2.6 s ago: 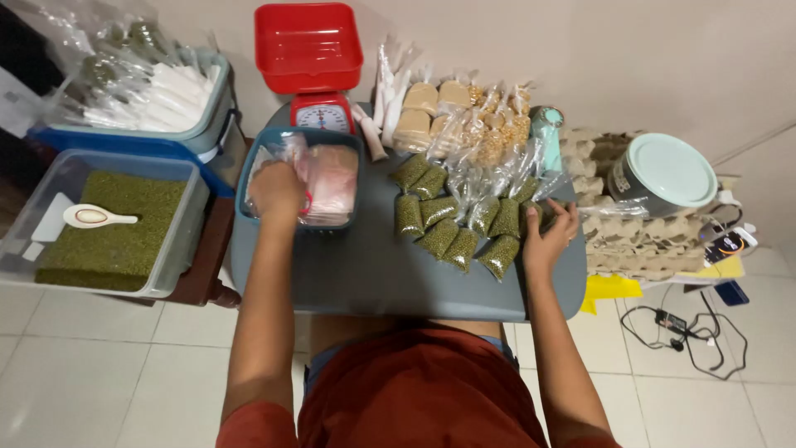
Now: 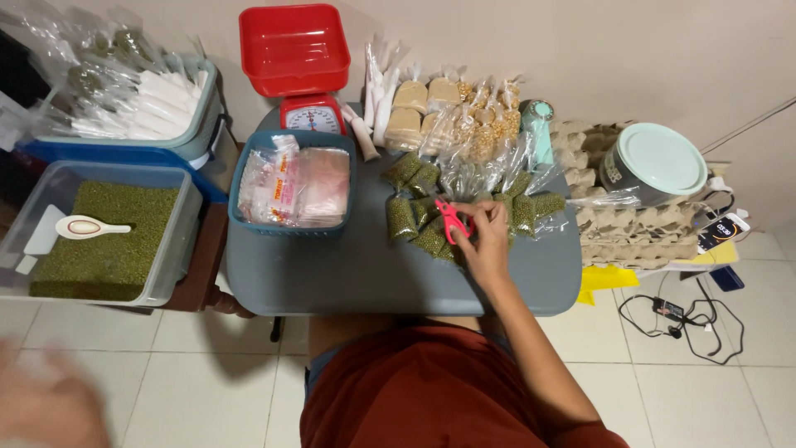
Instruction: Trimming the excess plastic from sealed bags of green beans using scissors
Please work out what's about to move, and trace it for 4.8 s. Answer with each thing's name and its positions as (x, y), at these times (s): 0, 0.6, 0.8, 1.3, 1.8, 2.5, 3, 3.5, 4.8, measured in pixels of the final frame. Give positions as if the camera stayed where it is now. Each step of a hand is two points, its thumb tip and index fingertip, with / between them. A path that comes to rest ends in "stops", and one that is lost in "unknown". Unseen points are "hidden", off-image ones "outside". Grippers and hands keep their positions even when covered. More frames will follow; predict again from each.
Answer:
pink-handled scissors: (451, 218) (427, 236) (437, 231) (451, 222) (456, 191) (440, 183) (437, 183) (438, 187) (445, 134)
small bag of green mung beans: (400, 218) (402, 209) (396, 216) (401, 218) (413, 230) (416, 237) (415, 238) (418, 235) (412, 238)
left hand: (48, 342)/(12, 346) (414, 224)/(389, 193) (412, 230)/(395, 199) (419, 232)/(408, 195) (423, 227)/(429, 203) (430, 230)/(434, 218) (427, 224)/(428, 223) (432, 231)/(436, 218) (417, 223)/(426, 218)
right hand: (452, 228)/(456, 206) (431, 246)/(430, 227) (444, 244)/(446, 227) (457, 236)/(463, 221) (460, 207)/(475, 177) (433, 193)/(444, 173) (429, 192)/(443, 174) (418, 194)/(438, 171) (432, 147)/(452, 127)

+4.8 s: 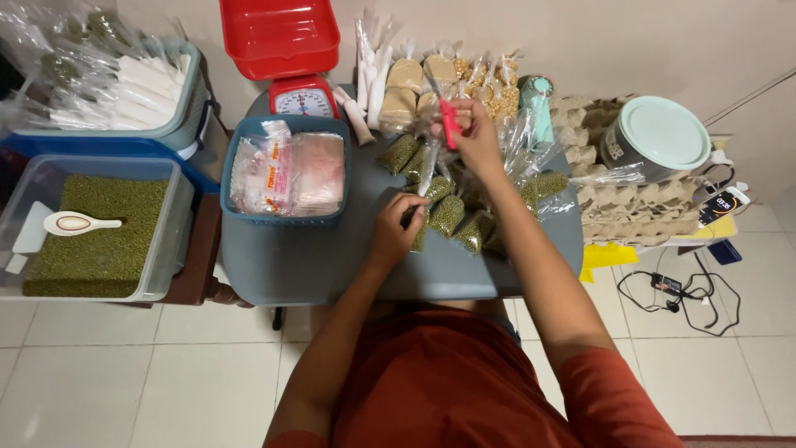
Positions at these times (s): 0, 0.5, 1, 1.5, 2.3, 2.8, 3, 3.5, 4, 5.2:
pink-handled scissors: (445, 115) (498, 150) (465, 203) (459, 191) (448, 191) (448, 196) (448, 196) (435, 180) stops
clear plastic offcut: hidden hidden hidden hidden hidden hidden hidden (367, 160) hidden (271, 31)
left hand: (420, 208)/(428, 202) (413, 206)/(424, 190) (412, 211)/(417, 181) (412, 213)/(415, 179) (418, 218)/(419, 180) (417, 218)/(420, 179) (417, 217)/(419, 179) (406, 203)/(389, 165) (366, 87)/(350, 53) (412, 166)/(400, 154)
right hand: (433, 129)/(452, 107) (481, 170)/(495, 142) (472, 219)/(472, 202) (467, 207)/(468, 191) (454, 207)/(455, 192) (455, 210)/(453, 197) (458, 208)/(455, 197) (449, 194)/(445, 170) (444, 199)/(442, 180) (445, 198)/(446, 178)

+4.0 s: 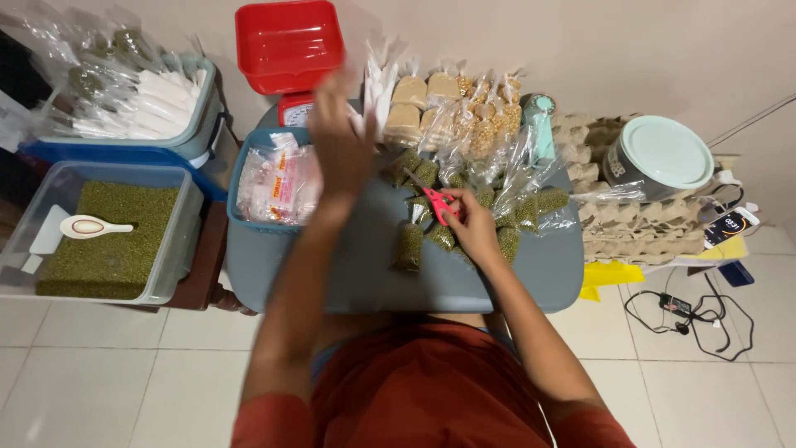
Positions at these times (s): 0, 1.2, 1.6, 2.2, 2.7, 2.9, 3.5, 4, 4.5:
small bag of green mung beans: (408, 248) (408, 248) (409, 227) (397, 215) (391, 214) (387, 214) (381, 172) (389, 127) (390, 135)
left hand: (367, 104)/(354, 72) (413, 180)/(402, 167) (425, 236)/(401, 218) (417, 218)/(403, 201) (401, 204)/(391, 199) (399, 202)/(391, 204) (391, 166)/(378, 162) (399, 137)/(383, 113) (400, 142)/(382, 126)

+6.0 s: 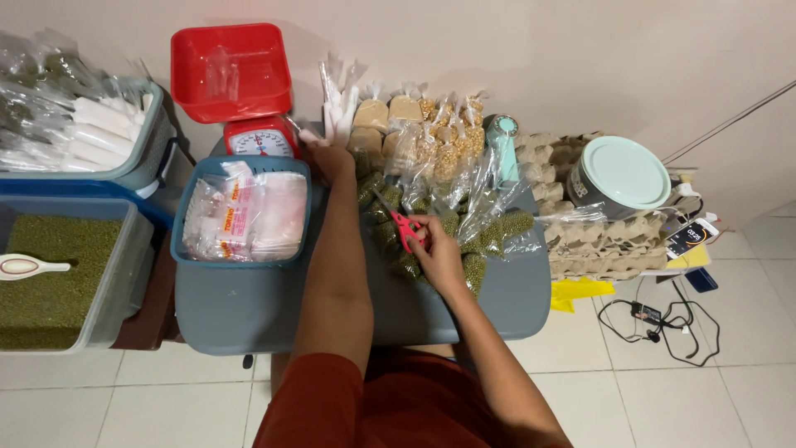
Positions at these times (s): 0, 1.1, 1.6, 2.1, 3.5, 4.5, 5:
left hand: (326, 145)/(312, 141) (329, 144)/(300, 137) (328, 135)/(315, 117) (328, 148)/(310, 132) (325, 151)/(312, 133) (334, 144)/(317, 120) (334, 137)/(317, 125)

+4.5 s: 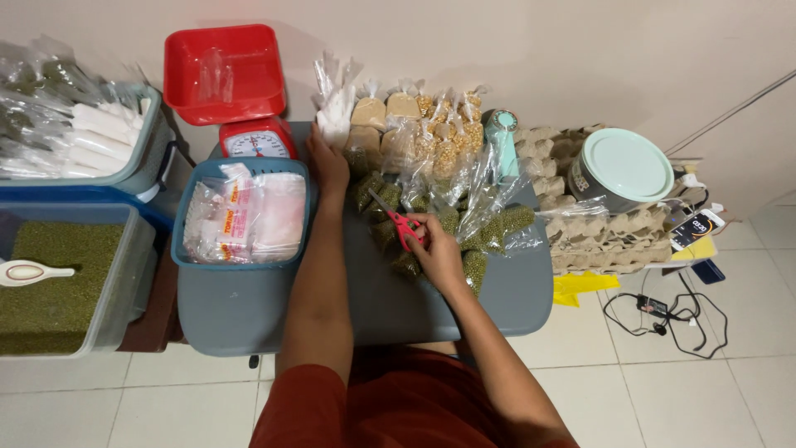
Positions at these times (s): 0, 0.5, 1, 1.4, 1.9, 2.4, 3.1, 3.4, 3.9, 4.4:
pink-handled scissors: (398, 221) (398, 221) (398, 221) (399, 222) (398, 222) (400, 222) (402, 222) (407, 221) (418, 216) (417, 215)
left hand: (331, 144)/(313, 120) (330, 137)/(313, 125) (323, 129)/(313, 125) (331, 129)/(314, 116) (327, 126)/(314, 115) (310, 133)/(299, 120) (320, 132)/(308, 122) (347, 172)/(331, 161) (370, 205)/(371, 191) (379, 184)/(374, 176)
right hand: (406, 238)/(410, 217) (405, 239)/(408, 216) (406, 237)/(409, 216) (405, 239)/(409, 217) (406, 239)/(409, 218) (408, 240)/(411, 219) (409, 239)/(412, 218) (413, 238)/(415, 216) (423, 231)/(425, 211) (423, 231)/(426, 210)

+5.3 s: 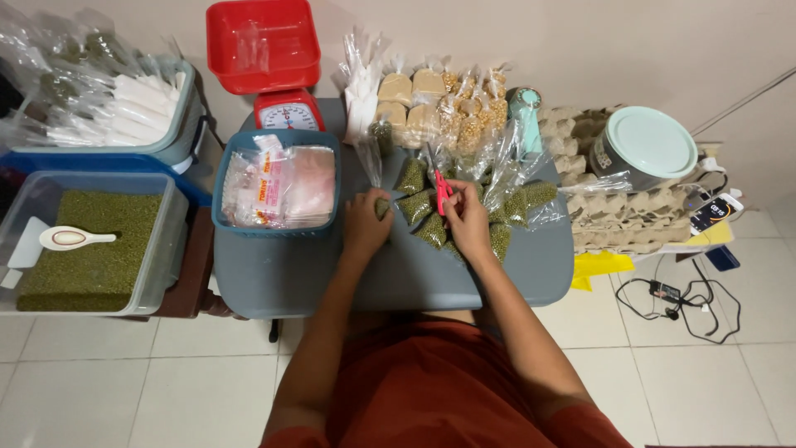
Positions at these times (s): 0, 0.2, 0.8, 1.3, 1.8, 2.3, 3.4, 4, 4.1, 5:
pink-handled scissors: (440, 185) (443, 183) (415, 193) (444, 156) (450, 140) (456, 135) (460, 145) (442, 174) (442, 173) (428, 171)
small bag of green mung beans: (382, 209) (378, 211) (395, 224) (402, 218) (397, 220) (399, 214) (392, 210) stops
left hand: (392, 211)/(386, 198) (385, 197)/(386, 191) (409, 219)/(408, 210) (416, 219)/(417, 200) (410, 211)/(416, 199) (406, 204)/(414, 195) (394, 188)/(404, 168) (383, 174)/(403, 153) stops
right hand: (445, 202)/(449, 183) (447, 200)/(450, 181) (399, 195)/(419, 170) (423, 158)/(445, 142) (425, 145)/(448, 130) (433, 139)/(456, 127) (451, 157)/(458, 131) (455, 189)/(452, 170) (452, 187)/(449, 169) (441, 188)/(442, 172)

